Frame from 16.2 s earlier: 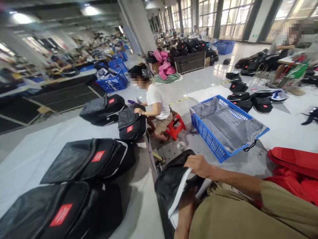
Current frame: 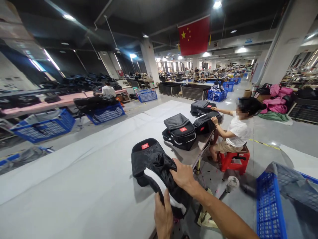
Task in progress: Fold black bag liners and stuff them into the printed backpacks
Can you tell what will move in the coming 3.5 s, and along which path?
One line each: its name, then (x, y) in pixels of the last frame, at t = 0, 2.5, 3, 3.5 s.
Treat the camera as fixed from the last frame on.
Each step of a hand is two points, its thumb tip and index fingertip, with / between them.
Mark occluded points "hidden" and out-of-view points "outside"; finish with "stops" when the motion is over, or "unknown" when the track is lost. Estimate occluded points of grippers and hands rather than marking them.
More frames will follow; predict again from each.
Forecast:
black backpack with white printed panel: (161, 178) (156, 193) (161, 192) (158, 183)
right hand: (172, 169)/(173, 158) (165, 170)/(166, 161) (165, 171)/(166, 164) (163, 156)/(161, 149)

